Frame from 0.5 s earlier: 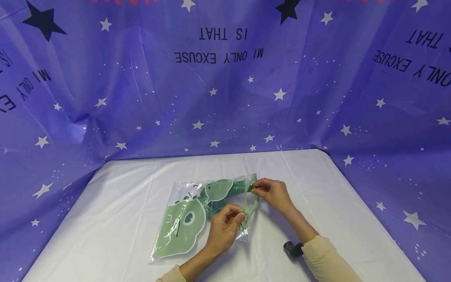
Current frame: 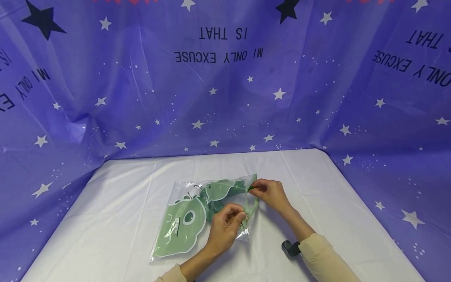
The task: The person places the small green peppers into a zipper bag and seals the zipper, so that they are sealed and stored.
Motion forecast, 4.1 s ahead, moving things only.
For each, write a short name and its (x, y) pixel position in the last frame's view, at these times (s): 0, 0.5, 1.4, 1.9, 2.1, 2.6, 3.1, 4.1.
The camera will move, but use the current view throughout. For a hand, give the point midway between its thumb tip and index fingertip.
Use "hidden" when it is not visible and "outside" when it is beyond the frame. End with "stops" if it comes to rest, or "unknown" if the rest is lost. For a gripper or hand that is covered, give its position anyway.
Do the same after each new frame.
clear zipper bag with green dinosaur print: (206, 217) (206, 216) (210, 219) (210, 218) (209, 215) (205, 203) (205, 203) (213, 219)
left hand: (244, 215) (242, 214) (256, 234) (257, 262) (251, 245) (245, 228) (246, 231) (259, 247)
right hand: (250, 190) (254, 190) (254, 207) (255, 206) (255, 205) (251, 226) (253, 223) (258, 188)

